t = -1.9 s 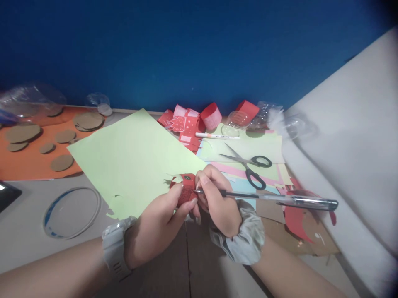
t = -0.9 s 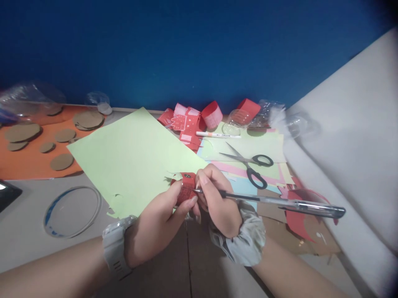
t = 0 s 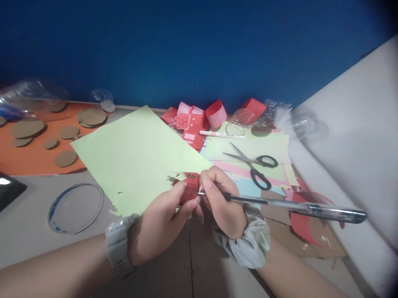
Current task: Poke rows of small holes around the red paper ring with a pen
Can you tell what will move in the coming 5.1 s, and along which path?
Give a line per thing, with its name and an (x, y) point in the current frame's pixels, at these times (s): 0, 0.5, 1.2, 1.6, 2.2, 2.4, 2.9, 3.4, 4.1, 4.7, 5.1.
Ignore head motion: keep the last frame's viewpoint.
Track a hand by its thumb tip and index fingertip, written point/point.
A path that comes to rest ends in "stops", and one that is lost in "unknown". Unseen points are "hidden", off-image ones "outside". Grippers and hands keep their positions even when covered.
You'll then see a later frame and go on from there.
clear pen with black grip: (275, 204) (274, 205) (275, 205) (287, 227) (274, 212) (274, 213) (273, 208) (274, 208) (275, 211) (273, 205) (273, 205)
left hand: (196, 198)/(195, 207) (196, 197)/(194, 207) (195, 197)/(192, 206) (201, 203)/(198, 199) (198, 199)/(195, 205) (198, 199)/(194, 206) (198, 199)/(194, 206) (197, 200)/(194, 207) (196, 199)/(193, 204) stops
right hand: (202, 175)/(203, 192) (202, 175)/(204, 192) (201, 177)/(204, 194) (214, 179)/(212, 197) (205, 174)/(203, 190) (204, 173)/(202, 188) (204, 174)/(203, 189) (202, 175)/(203, 190) (201, 177)/(202, 192) (200, 179)/(203, 195) (199, 181)/(204, 198)

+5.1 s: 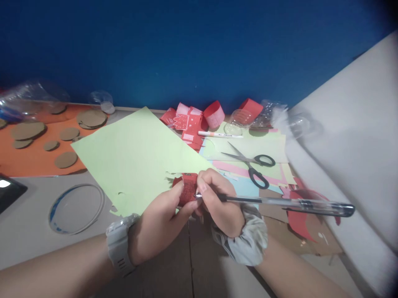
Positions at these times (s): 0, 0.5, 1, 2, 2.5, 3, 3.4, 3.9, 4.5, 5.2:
clear pen with black grip: (270, 202) (269, 202) (268, 201) (269, 201) (279, 225) (274, 210) (273, 204) stops
right hand: (198, 180)/(203, 197) (197, 180)/(203, 196) (199, 177)/(202, 193) (201, 178)/(204, 195) (208, 181)/(207, 195) (201, 174)/(201, 190) (200, 175)/(202, 191) (200, 175)/(202, 191) (197, 179)/(202, 195) (197, 181)/(204, 197)

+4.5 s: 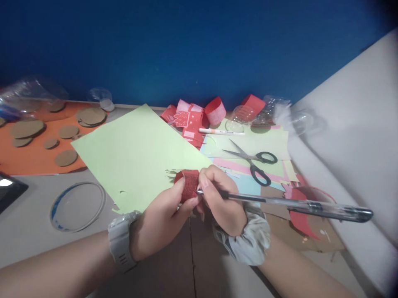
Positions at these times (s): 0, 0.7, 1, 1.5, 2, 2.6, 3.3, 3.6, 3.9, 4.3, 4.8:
clear pen with black grip: (277, 203) (278, 202) (276, 204) (275, 205) (277, 211) (285, 233) (278, 221) (279, 217) (280, 216) stops
right hand: (199, 176)/(204, 192) (198, 178)/(205, 194) (200, 176)/(205, 192) (201, 175)/(206, 192) (201, 175)/(205, 193) (213, 183)/(211, 196) (205, 178)/(202, 191) (205, 176)/(203, 191) (204, 176)/(203, 190) (202, 175)/(204, 190) (200, 177)/(205, 192)

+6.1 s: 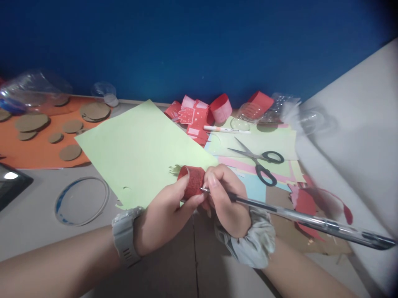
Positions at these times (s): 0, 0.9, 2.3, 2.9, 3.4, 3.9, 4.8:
clear pen with black grip: (290, 214) (276, 214) (293, 205) (292, 211) (292, 209) (290, 203) (288, 202)
right hand: (207, 176)/(210, 192) (209, 171)/(218, 178) (208, 172)/(212, 189) (209, 171)/(212, 189) (207, 173)/(211, 190) (205, 176)/(211, 193) (207, 175)/(212, 194)

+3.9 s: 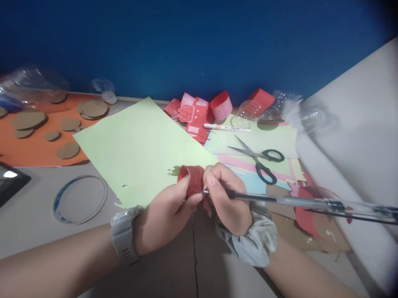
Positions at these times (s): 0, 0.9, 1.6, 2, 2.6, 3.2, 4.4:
clear pen with black grip: (291, 202) (288, 200) (289, 204) (297, 217) (295, 207) (291, 204) (289, 211)
right hand: (204, 175)/(210, 192) (207, 174)/(211, 192) (211, 173)/(214, 192) (214, 175)/(214, 193) (209, 172)/(211, 190) (209, 172)/(212, 189) (209, 176)/(211, 192)

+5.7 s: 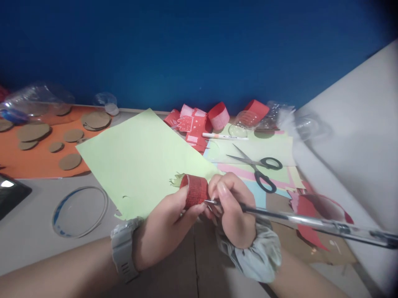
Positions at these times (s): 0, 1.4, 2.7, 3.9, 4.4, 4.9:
clear pen with black grip: (294, 219) (298, 227) (292, 228) (289, 233) (292, 226) (295, 223)
right hand: (217, 184)/(215, 202) (211, 182)/(212, 199) (209, 185)/(212, 199) (218, 186)/(215, 201) (208, 181)/(211, 197) (207, 183)/(211, 199)

